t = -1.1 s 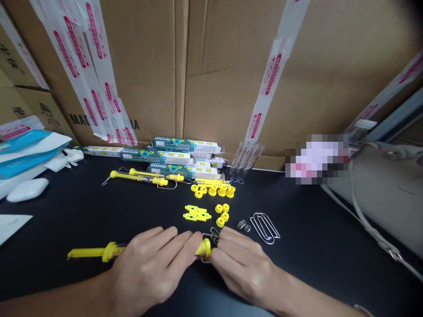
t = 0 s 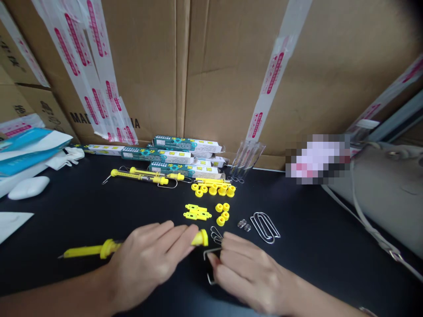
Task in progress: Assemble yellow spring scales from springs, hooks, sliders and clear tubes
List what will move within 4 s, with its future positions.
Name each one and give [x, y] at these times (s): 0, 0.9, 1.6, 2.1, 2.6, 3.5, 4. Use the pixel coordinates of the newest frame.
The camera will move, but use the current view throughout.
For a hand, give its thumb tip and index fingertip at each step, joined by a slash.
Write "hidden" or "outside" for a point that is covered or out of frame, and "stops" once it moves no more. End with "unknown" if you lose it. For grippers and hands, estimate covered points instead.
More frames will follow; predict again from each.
yellow rod with spring and slider: [87, 251] [101, 238] stops
clear plastic tube: [119, 245] [183, 230] hidden hidden hidden hidden hidden
U-shaped wire handle: [213, 259] [263, 208] [265, 224] [265, 225] [267, 225] [272, 223] [272, 222]
large yellow top cap: [200, 238] [195, 228] stops
metal wire hook: [61, 256] [92, 227] stops
small yellow ring cap: [108, 248] [117, 236] stops
left hand: [193, 241]/[198, 234] [189, 226]/[196, 214] [180, 222]/[195, 217] [179, 220]/[195, 217] [178, 221]/[195, 216] stops
right hand: [215, 268]/[227, 293] [268, 211]/[269, 222] [270, 223]/[262, 217] [276, 218]/[260, 212] [268, 243]/[266, 233] [295, 233]/[295, 234] [270, 210]/[261, 211]

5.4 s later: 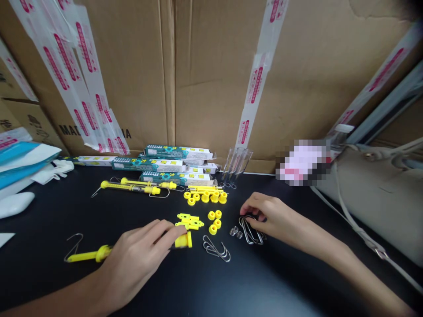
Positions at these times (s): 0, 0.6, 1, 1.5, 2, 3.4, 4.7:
yellow rod with spring and slider: [85, 256] [85, 255] [84, 255] [85, 255] [90, 259] [108, 238] [110, 237]
U-shaped wire handle: [252, 229] [255, 230] [254, 228] [258, 236] [254, 239] stops
large yellow top cap: [184, 240] [184, 241] [184, 241] [185, 242] [188, 232] [215, 234] [227, 205]
small yellow ring cap: [102, 254] [102, 254] [102, 253] [103, 253] [108, 254] [121, 238] [123, 239]
left hand: [163, 235]/[184, 233] [165, 237]/[184, 234] [169, 237]/[184, 236] [170, 239]/[184, 236] [178, 235]/[190, 225] [180, 242]/[189, 231] [185, 245]/[187, 240]
right hand: [253, 219]/[241, 216] [257, 221]/[245, 218] [259, 219]/[245, 216] [258, 222]/[252, 225] [251, 206]/[249, 208] [210, 242]/[209, 229] [231, 207]/[229, 199]

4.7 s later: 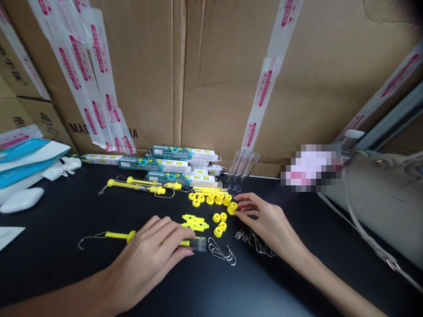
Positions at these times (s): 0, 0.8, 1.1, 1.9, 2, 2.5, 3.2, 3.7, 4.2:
yellow rod with spring and slider: [119, 235] [125, 232] [184, 239] [188, 236] [185, 234] [182, 228] [182, 222] [182, 225] [183, 227]
clear plastic tube: [197, 244] [199, 248] [197, 241] [191, 236] [190, 234] [189, 227] [188, 222] [189, 224] [189, 226]
large yellow top cap: [233, 208] [217, 204] stops
small metal nut: hidden hidden hidden hidden hidden [230, 218] [244, 233] stops
metal wire hook: [91, 240] [99, 236] [108, 238] hidden hidden hidden hidden hidden hidden
left hand: [191, 246]/[193, 241] [193, 252]/[200, 235] [193, 251]/[197, 227] [186, 243]/[190, 233] [183, 238]/[188, 229] [183, 233]/[182, 225] [184, 228]/[183, 221] [185, 230]/[183, 222] [185, 234]/[185, 225]
right hand: [237, 210]/[235, 202] [223, 230]/[220, 218] [205, 252]/[196, 242] [211, 248]/[211, 222] [216, 241]/[213, 223] [230, 218]/[228, 219] [251, 228]/[234, 228] [249, 235]/[233, 229] [244, 239]/[232, 218]

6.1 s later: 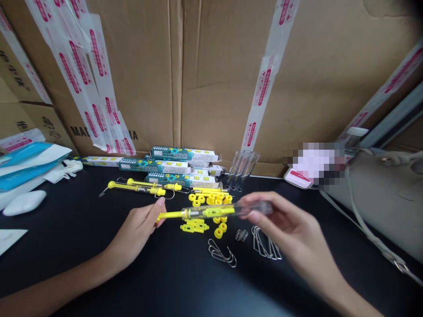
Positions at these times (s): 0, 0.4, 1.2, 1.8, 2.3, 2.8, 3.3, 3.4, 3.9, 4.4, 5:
yellow rod with spring and slider: [186, 213] [181, 203] [181, 201] [182, 203] [182, 204] [199, 232] [211, 233] [210, 234] [210, 232] [208, 242] [209, 250]
clear plastic tube: [231, 210] [268, 184] [263, 180] [256, 173] stops
metal wire hook: hidden hidden hidden hidden hidden hidden hidden hidden hidden [180, 237] [188, 248]
small yellow ring cap: hidden hidden hidden hidden hidden [169, 226] [179, 230] [180, 231] [189, 232] [196, 236] [199, 242]
left hand: [167, 200]/[156, 226] [168, 196]/[160, 216] [165, 194]/[160, 214] [168, 195]/[162, 212] [167, 195]/[163, 212] [180, 223]/[176, 235] [188, 236]/[188, 230] [187, 240]/[190, 226] [186, 238]/[188, 234] [186, 239]/[184, 225] [196, 273]/[193, 231]
right hand: [246, 212]/[244, 203] [295, 168]/[298, 163] [251, 194]/[256, 187] [243, 191]/[248, 182] [247, 194]/[254, 180] [206, 257]/[206, 218] [214, 240]/[210, 236] [215, 238]/[212, 239] [222, 225]/[234, 251] [217, 248]/[201, 238] [215, 260]/[195, 235]

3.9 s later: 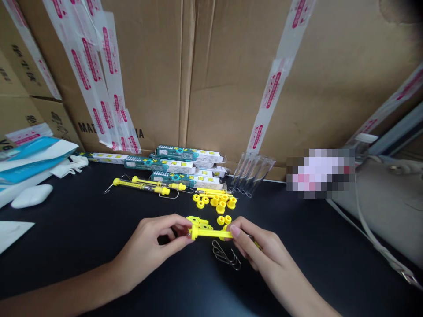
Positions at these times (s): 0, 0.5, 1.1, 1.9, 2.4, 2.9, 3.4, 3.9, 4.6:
yellow rod with spring and slider: [215, 233] [214, 243] [215, 251] [200, 268] [197, 268] [195, 270] [203, 299] [243, 250] [245, 248]
metal wire hook: hidden [185, 237] [193, 248] [190, 279] [187, 282] [188, 282] [191, 270] [217, 250] [221, 258]
small yellow ring cap: [194, 232] [202, 236] [205, 242] hidden hidden hidden hidden [254, 258] [257, 256]
left hand: [192, 238]/[194, 234] [191, 239]/[190, 225] [201, 274]/[199, 232] [198, 249]/[195, 267] [197, 246]/[203, 260] [198, 247]/[198, 273] [198, 235]/[191, 266] [206, 239]/[211, 246] [208, 254]/[210, 258]
right hand: [229, 226]/[240, 253] [223, 249]/[206, 239] [221, 262]/[201, 235] [189, 300]/[204, 285] [183, 293]/[189, 266] [181, 289]/[197, 286] [184, 298]/[200, 296] [227, 250]/[227, 259] [235, 260]/[239, 265]

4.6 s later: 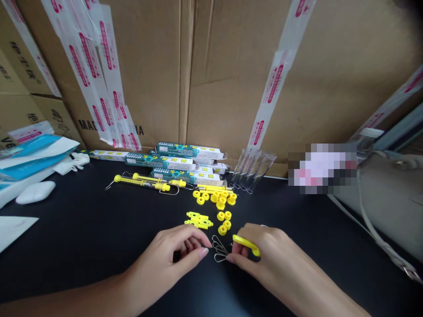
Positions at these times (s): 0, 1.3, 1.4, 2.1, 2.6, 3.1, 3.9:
yellow rod with spring and slider: [245, 243] [209, 263] [225, 271] [230, 235] [199, 258] [202, 251] [213, 235]
small yellow ring cap: [256, 251] [222, 271] [214, 260] [186, 218] [185, 204] [194, 202] [194, 202]
left hand: [207, 248]/[210, 252] [216, 262]/[208, 259] [207, 240]/[202, 253] [192, 220]/[194, 215] [186, 204]/[183, 206] [181, 196]/[192, 192] [205, 253]/[200, 232]
right hand: [234, 254]/[239, 259] [230, 281]/[195, 239] [225, 269]/[200, 227] [228, 239]/[217, 224] [214, 267]/[198, 257] [215, 259]/[207, 257] [225, 237]/[220, 230]

